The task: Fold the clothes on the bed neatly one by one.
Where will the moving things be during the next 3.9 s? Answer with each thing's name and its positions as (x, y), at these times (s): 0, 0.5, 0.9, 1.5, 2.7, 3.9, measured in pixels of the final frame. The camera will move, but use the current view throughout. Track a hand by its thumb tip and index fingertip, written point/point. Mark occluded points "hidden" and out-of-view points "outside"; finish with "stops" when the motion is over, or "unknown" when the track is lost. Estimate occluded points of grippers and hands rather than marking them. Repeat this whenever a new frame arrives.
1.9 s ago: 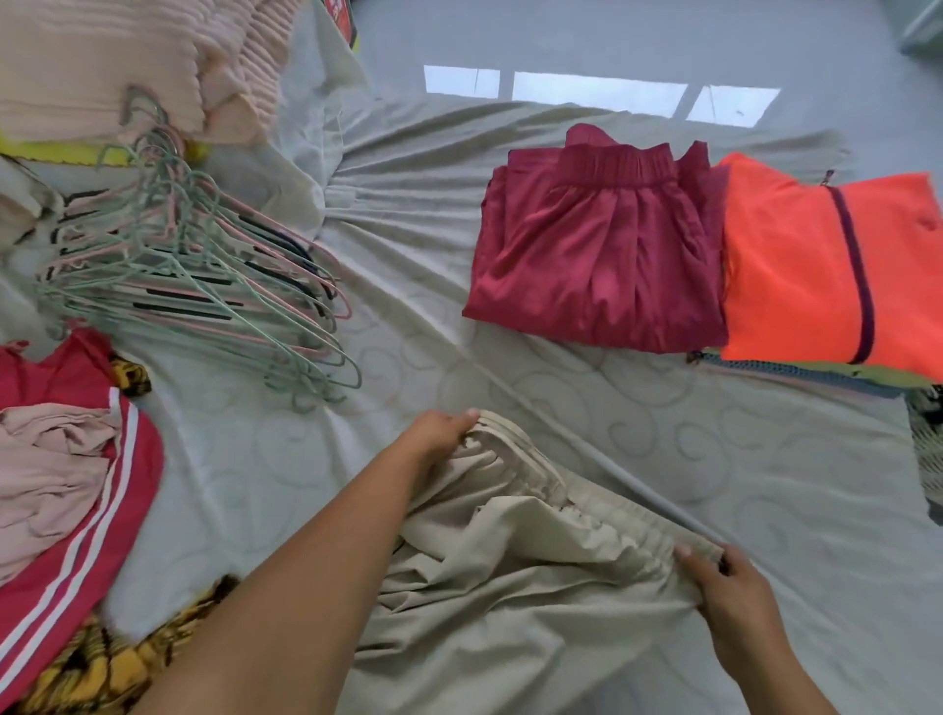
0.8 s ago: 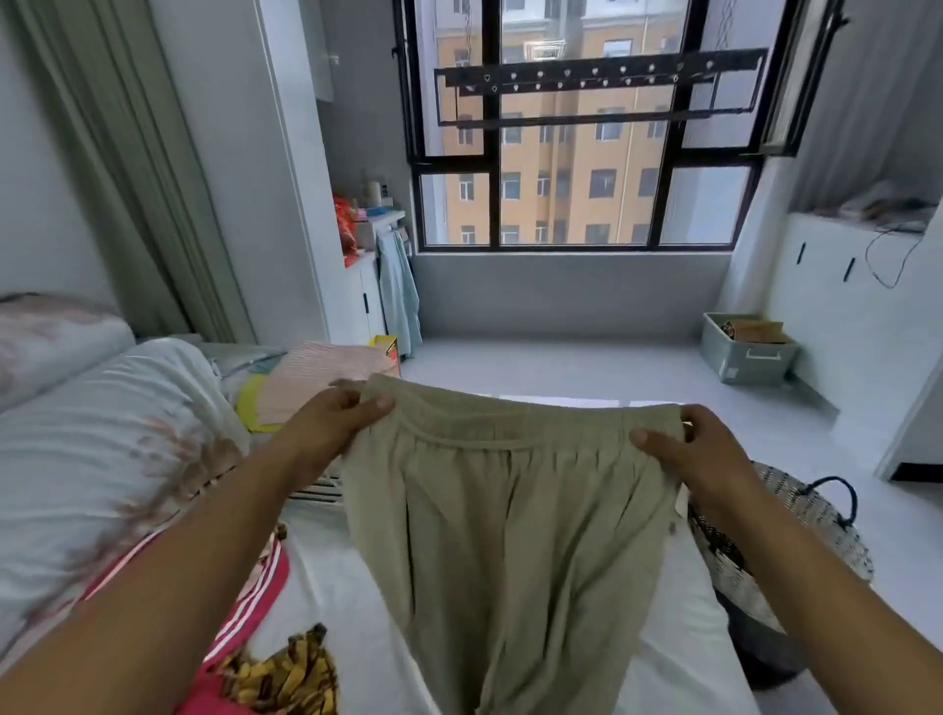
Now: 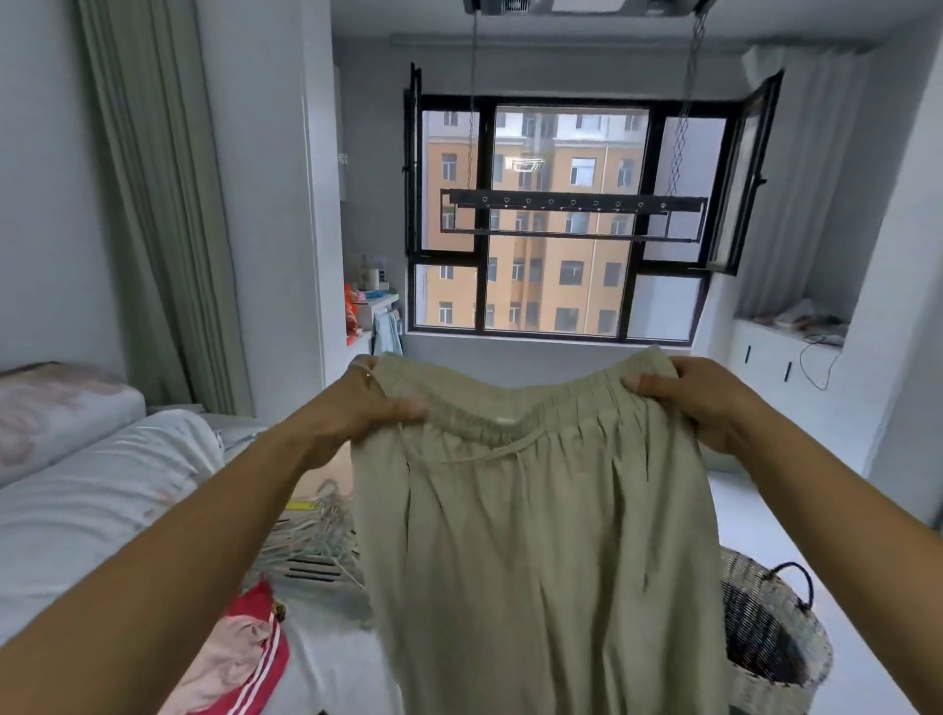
beige trousers: (538, 545) (433, 544) (489, 546) (519, 589) (463, 551) (564, 559)
left hand: (436, 403)/(414, 378) (294, 419)/(316, 394) (436, 518)/(423, 462) (408, 451)/(419, 429) (465, 374)/(459, 361) (478, 618)/(495, 698)
right hand: (619, 377)/(622, 371) (516, 364)/(526, 361) (532, 343)/(536, 343) (660, 363)/(661, 383) (488, 358)/(478, 367) (655, 306)/(645, 301)

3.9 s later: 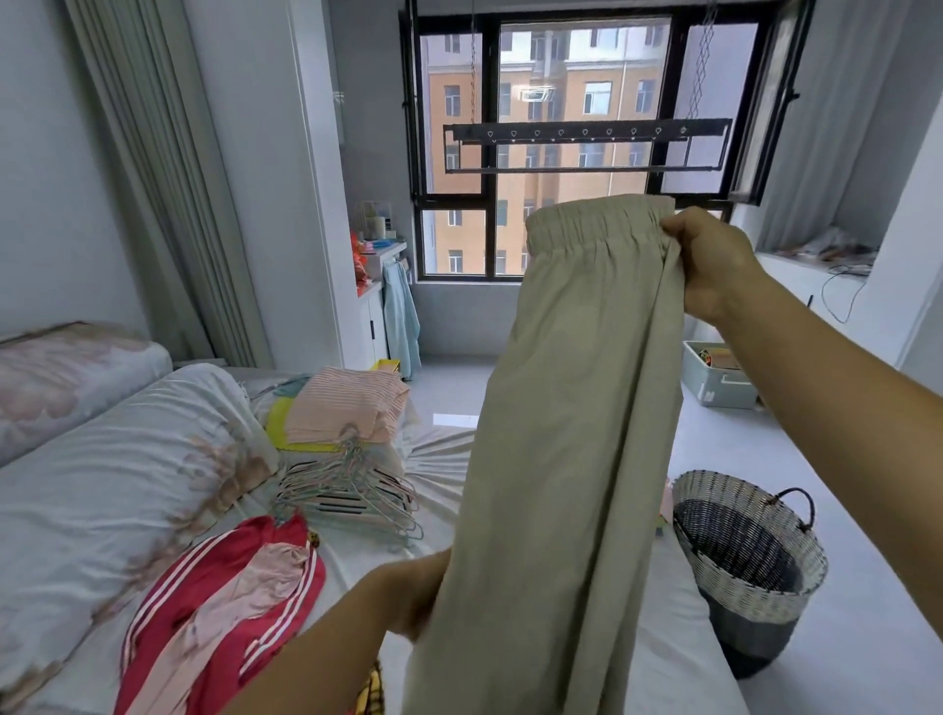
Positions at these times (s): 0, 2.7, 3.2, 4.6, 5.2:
beige trousers: (567, 472) (496, 557) (471, 560) (471, 528) (465, 545)
left hand: (490, 526)/(507, 590) outside (403, 633)/(385, 649) (407, 566)/(403, 585) (430, 587)/(426, 612)
right hand: (659, 229)/(649, 223) (546, 452)/(536, 454) (519, 545)/(530, 544) (533, 531)/(533, 533) (509, 573)/(512, 583)

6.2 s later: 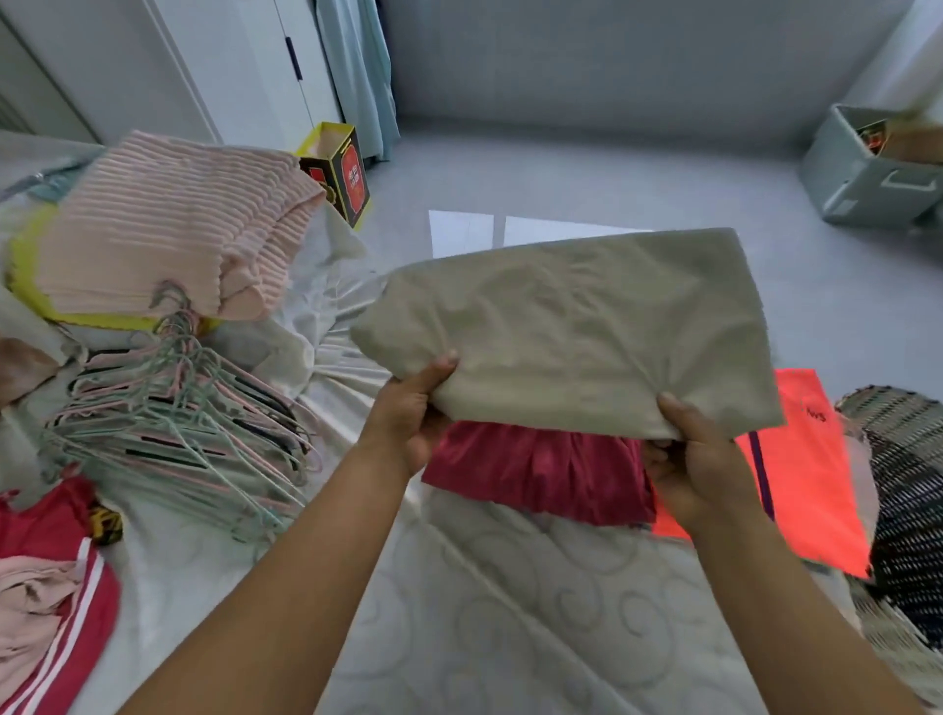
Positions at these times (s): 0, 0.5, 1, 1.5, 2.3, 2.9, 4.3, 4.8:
beige trousers: (575, 336) (550, 414) (554, 411) (538, 394) stops
pink printed T-shirt: (26, 607) (26, 607) (26, 607) (26, 607) outside outside (464, 559) (473, 563)
left hand: (463, 358)/(462, 339) (460, 456)/(448, 475) (451, 496)/(419, 491) outside outside (119, 637)/(85, 684) outside unknown
right hand: (650, 398)/(667, 395) (621, 477)/(610, 485) (582, 496)/(603, 466) outside (70, 669)/(74, 679) (150, 672)/(109, 708) unknown

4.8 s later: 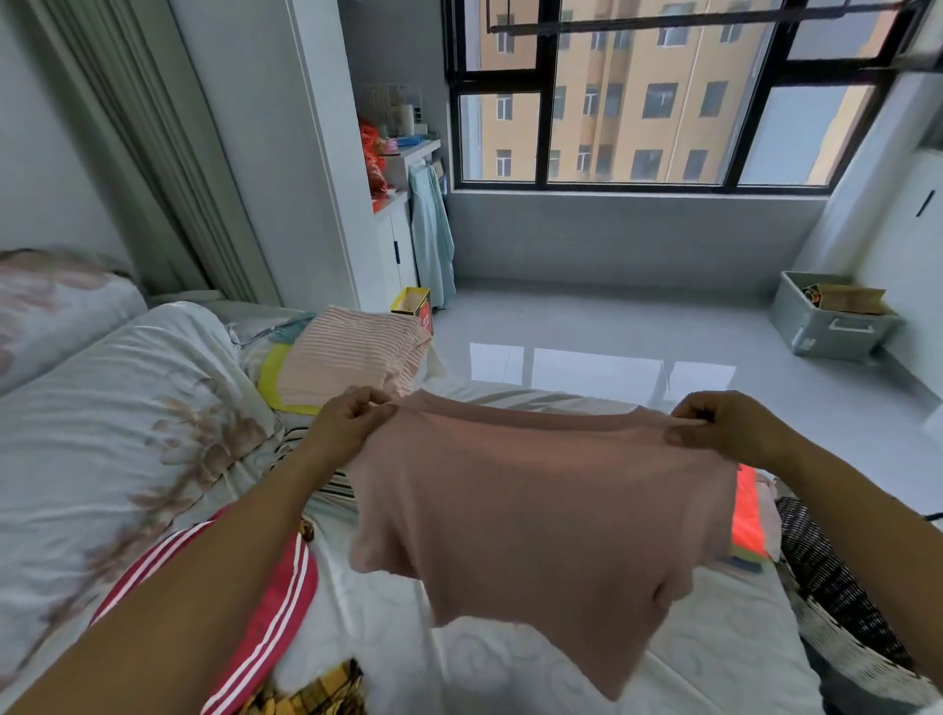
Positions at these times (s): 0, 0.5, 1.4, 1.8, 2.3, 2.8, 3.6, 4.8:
pink printed T-shirt: (538, 516) (545, 529) outside outside (576, 696) (576, 708) outside outside
left hand: (394, 404)/(395, 409) (387, 420)/(377, 425) (376, 618)/(377, 633) (449, 604)/(451, 608) (484, 533)/(482, 537) (459, 617)/(454, 630) (417, 616)/(404, 615) (462, 711)/outside
right hand: (666, 431)/(672, 431) (709, 457)/(709, 453) outside (771, 666)/(777, 681) (671, 574)/(671, 576) (694, 658)/(695, 673) (743, 679)/(774, 680) outside

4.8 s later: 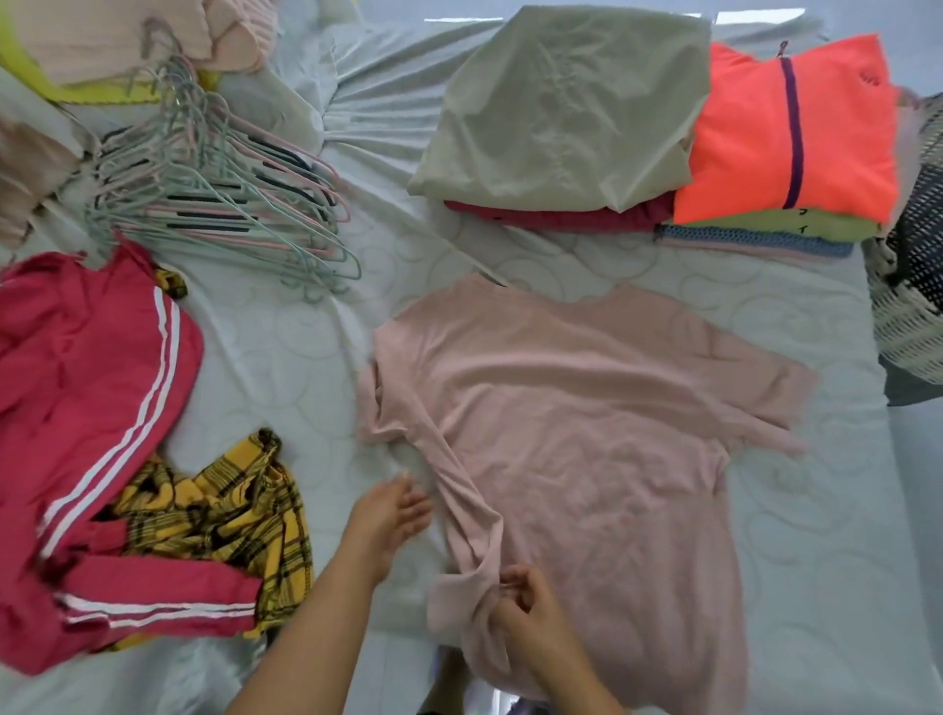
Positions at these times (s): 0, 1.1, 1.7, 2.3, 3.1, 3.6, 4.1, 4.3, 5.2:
pink printed T-shirt: (582, 479) (602, 492) (608, 503) (597, 462) (585, 440) (610, 451) (615, 461) (597, 474) (550, 477)
left hand: (411, 473)/(424, 484) (468, 506)/(454, 523) (458, 708)/(444, 714) (476, 466)/(471, 447) (482, 285)/(462, 252) (633, 350)/(618, 359) (645, 302)/(660, 301) (595, 294)/(613, 298) (510, 362)/(487, 352)
right hand: (484, 605)/(492, 584) (490, 656)/(497, 643) outside (556, 384)/(559, 394) (626, 391)/(628, 396) (748, 379)/(750, 385) (640, 537)/(680, 520) (651, 585)/(695, 568) (569, 633)/(582, 629)

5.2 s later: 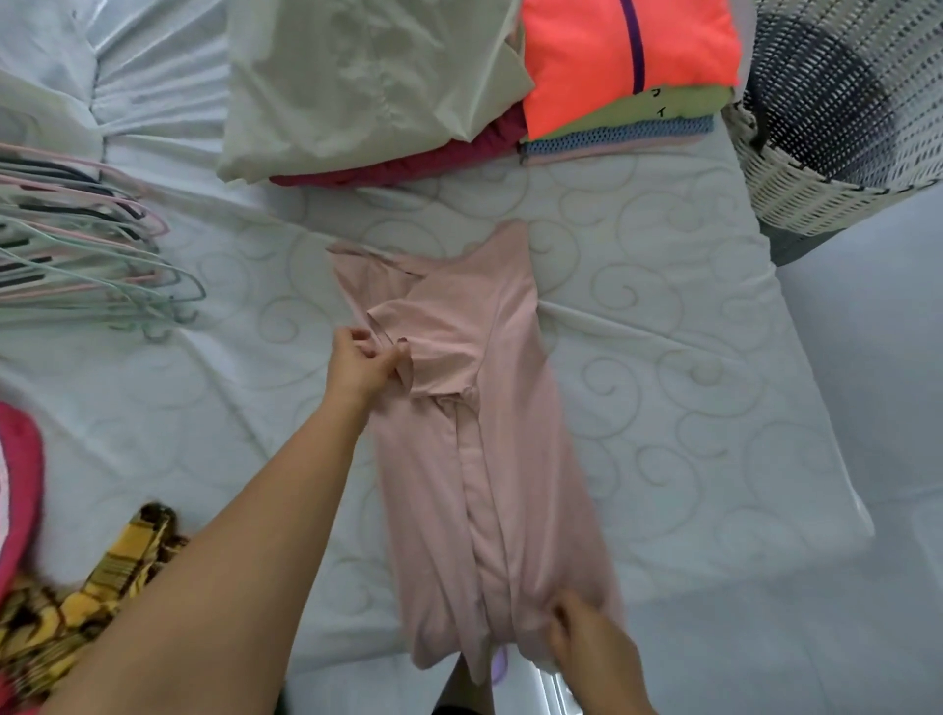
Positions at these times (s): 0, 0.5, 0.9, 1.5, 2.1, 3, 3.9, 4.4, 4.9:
pink printed T-shirt: (479, 450) (481, 456) (481, 440) (461, 393) (456, 447) (478, 469) (479, 443) (561, 229) (480, 368)
left hand: (404, 343)/(376, 339) (439, 572)/(409, 563) (422, 370)/(410, 378) (321, 214)/(314, 211) (347, 583)/(361, 548) (399, 563)/(382, 564) (393, 469)/(394, 472) (404, 216)/(423, 213) (338, 350)/(332, 344)
right hand: (538, 595)/(550, 585) (596, 589)/(619, 583) (511, 417)/(511, 387) (506, 190)/(513, 191) (586, 511)/(555, 471) (573, 527)/(577, 528) (552, 438)/(544, 437) (685, 207)/(660, 178) (545, 441)/(526, 438)

